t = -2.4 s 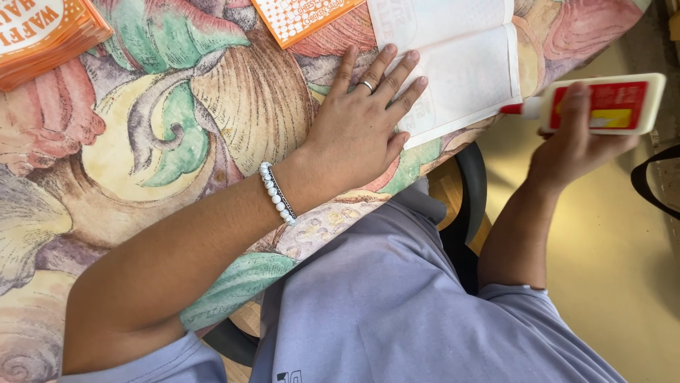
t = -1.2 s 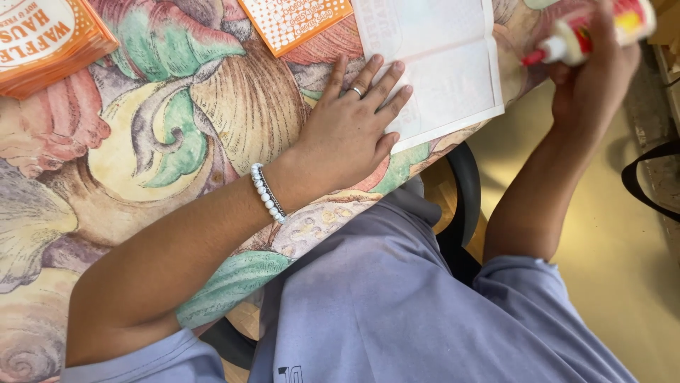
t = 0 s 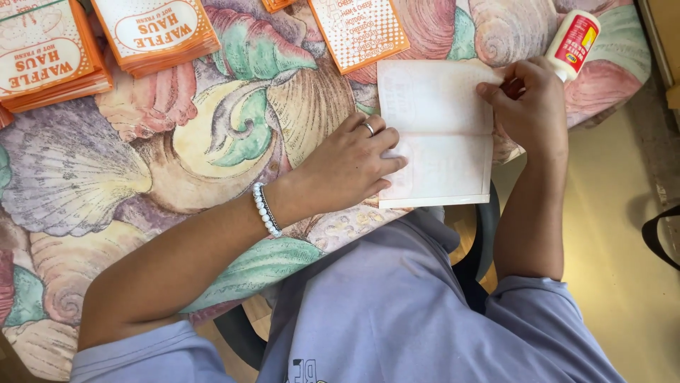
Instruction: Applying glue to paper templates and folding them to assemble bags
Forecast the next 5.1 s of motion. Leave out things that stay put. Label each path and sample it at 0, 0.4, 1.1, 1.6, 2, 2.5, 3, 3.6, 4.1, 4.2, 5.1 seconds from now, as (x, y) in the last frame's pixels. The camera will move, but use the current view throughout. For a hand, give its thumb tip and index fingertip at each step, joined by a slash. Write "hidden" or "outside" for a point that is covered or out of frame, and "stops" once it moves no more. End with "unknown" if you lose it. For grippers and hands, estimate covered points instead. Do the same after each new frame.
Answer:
orange and white paper bag template: (436, 133) (431, 145) (409, 173) (404, 158) (406, 127) (392, 72) (383, 69) (375, 64) (363, 82) (361, 59) (408, 80)
left hand: (389, 184)/(395, 161) (438, 192)/(431, 194) (400, 167)/(401, 167) (366, 51)/(381, 103) (377, 102)/(375, 98) (362, 63)/(359, 42) (354, 35)/(359, 25) (337, 26)/(345, 11) (337, 32)/(331, 27) (310, 12)/(302, 13) (343, 44)/(338, 57)
right hand: (480, 86)/(505, 91) (500, 120)/(516, 119) (470, 156)/(478, 159) (421, 105)/(429, 105) (428, 73)/(427, 31) (417, 46)/outside (431, 31)/outside (428, 30)/outside (370, 20)/outside (427, 34)/outside (456, 69)/(514, 8)

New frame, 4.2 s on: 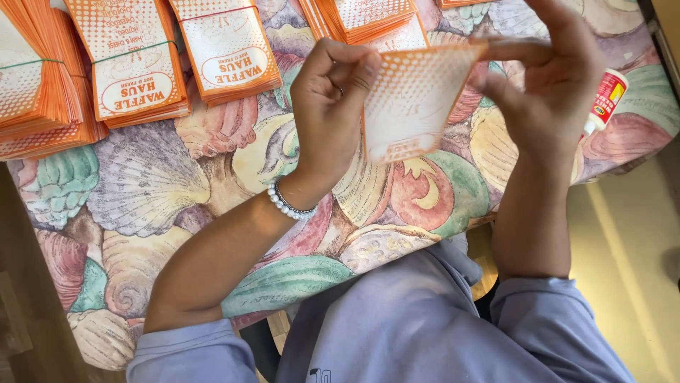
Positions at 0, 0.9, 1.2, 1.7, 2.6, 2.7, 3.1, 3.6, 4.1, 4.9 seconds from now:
orange and white paper bag template: (414, 101) (452, 118) (448, 118) (448, 120) (467, 156) (462, 156) (451, 160) (467, 152) (616, 108) (638, 64)
left hand: (377, 63)/(369, 63) (396, 86)/(389, 96) (392, 86)/(393, 81) (390, 87)/(391, 84) (425, 152)/(434, 134) (412, 174)/(432, 143) (413, 187)/(426, 149) (423, 205)/(439, 170) (442, 238)/(463, 212) (435, 189)/(447, 175)
right hand: (472, 83)/outside (492, 111)/(548, 63) (498, 106)/(558, 61) (502, 103)/(558, 59) (494, 112)/(497, 103) (488, 115)/(491, 103) (467, 141)/(456, 134) (522, 183)/(556, 157) (625, 125)/outside (641, 77)/(636, 94)

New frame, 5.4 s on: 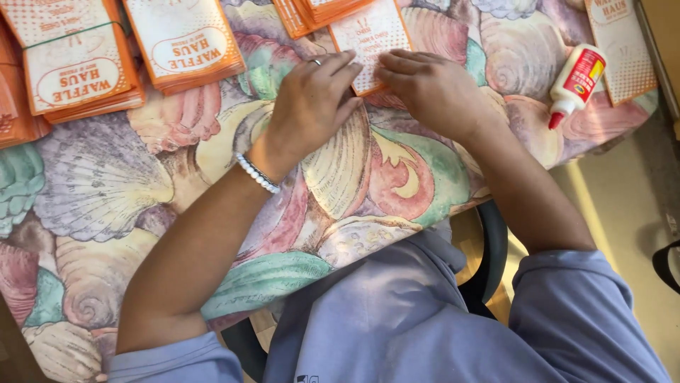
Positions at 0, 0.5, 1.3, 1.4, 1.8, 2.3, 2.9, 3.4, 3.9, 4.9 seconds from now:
white glue bottle with red cap: (577, 80) (577, 80) (577, 80) (577, 80) (577, 80) (577, 80) (577, 80) (577, 80) (573, 84) (471, 189)
orange and white paper bag template: (371, 37) (370, 44) (411, 111) (412, 112) (413, 110) (412, 111) (418, 111) (403, 132) (420, 143) (436, 120)
left hand: (359, 105)/(360, 65) (361, 93)/(359, 58) (398, 186)/(413, 165) (399, 186)/(414, 165) (398, 186)/(413, 164) (399, 185)/(414, 164) (406, 183)/(406, 168) (375, 162)/(390, 155) (393, 204)/(419, 170) (407, 188)/(433, 161)
right hand: (392, 91)/(373, 70) (395, 79)/(396, 80) (453, 140)/(479, 105) (452, 138)/(478, 106) (463, 131)/(469, 127) (429, 158)/(459, 124) (429, 161)/(478, 125) (434, 191)/(436, 139) (556, 84)/(609, 85) (430, 189)/(455, 175)

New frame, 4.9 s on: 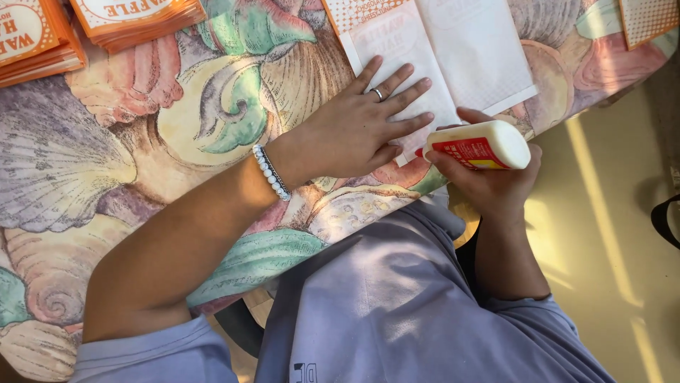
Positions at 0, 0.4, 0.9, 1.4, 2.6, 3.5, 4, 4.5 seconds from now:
white glue bottle with red cap: (478, 146) (463, 159) (497, 150) (505, 139) (478, 163) (517, 148) (537, 132) (604, 125)
orange and white paper bag template: (441, 64) (438, 67) (439, 66) (437, 80) (441, 74) (440, 76) (444, 84) (412, 98)
left hand: (406, 149)/(434, 116) (405, 150)/(433, 120) (405, 147)/(433, 120) (402, 149)/(434, 119) (403, 152)/(433, 120) (403, 150)/(434, 119) (401, 151)/(433, 119) (407, 138)/(429, 141)
right hand: (431, 149)/(459, 132) (428, 151)/(468, 139) (463, 132)/(492, 134) (470, 126)/(521, 112) (451, 147)/(492, 142) (492, 126)/(538, 132) (507, 114)/(532, 113) (590, 115)/(570, 117)

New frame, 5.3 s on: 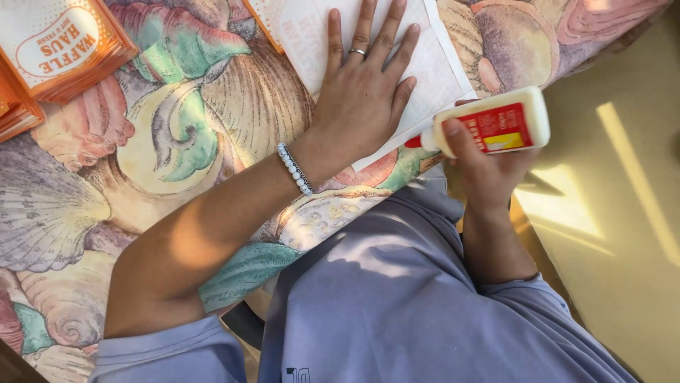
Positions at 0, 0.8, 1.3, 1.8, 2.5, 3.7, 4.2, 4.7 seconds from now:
white glue bottle with red cap: (489, 124) (422, 148) (409, 160) (407, 165) (449, 138) (466, 128) (540, 95) (561, 45)
orange and white paper bag template: (388, 64) (362, 56) (363, 63) (363, 63) (365, 68) (384, 80) (377, 68) (387, 83)
left hand: (418, 79)/(420, 24) (359, 157)/(375, 104) stops
right hand: (453, 117)/(481, 110) (433, 131)/(459, 123) (425, 134)/(452, 134) (426, 134)/(455, 137) (468, 102)/(493, 117) (488, 92)/(518, 96) (547, 70)/(585, 85) (575, 9)/(598, 13)

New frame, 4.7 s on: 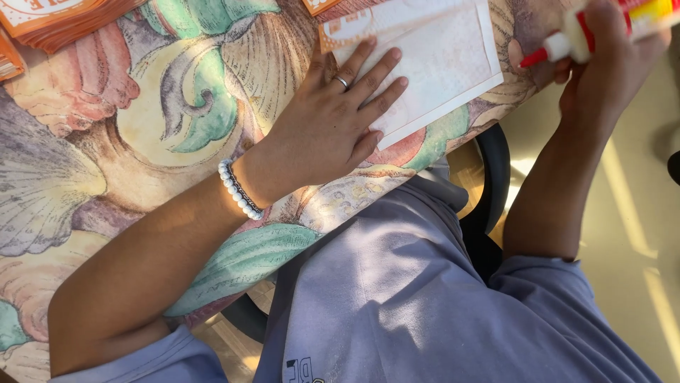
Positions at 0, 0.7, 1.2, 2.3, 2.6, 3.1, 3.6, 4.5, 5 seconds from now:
white glue bottle with red cap: (611, 23) outside stops
orange and white paper bag template: (420, 59) (433, 69) (398, 157) (401, 135) (405, 126) (384, 129) (376, 100) (401, 88) (400, 87)
left hand: (384, 133)/(404, 80) (342, 111)/(347, 129) (381, 112)/(389, 125) (380, 74)/(377, 48) (378, 72)/(373, 62) (351, 59)/(345, 47) (307, 33)/(310, 20) (327, 47)/(328, 39) (313, 36)/(323, 35)
right hand: outside/(614, 5) (460, 21)/(448, 0) (404, 77)/(384, 85) (464, 62)/outside (468, 62)/outside (407, 68)/outside (394, 107)/(436, 1) (475, 57)/outside (489, 49)/outside

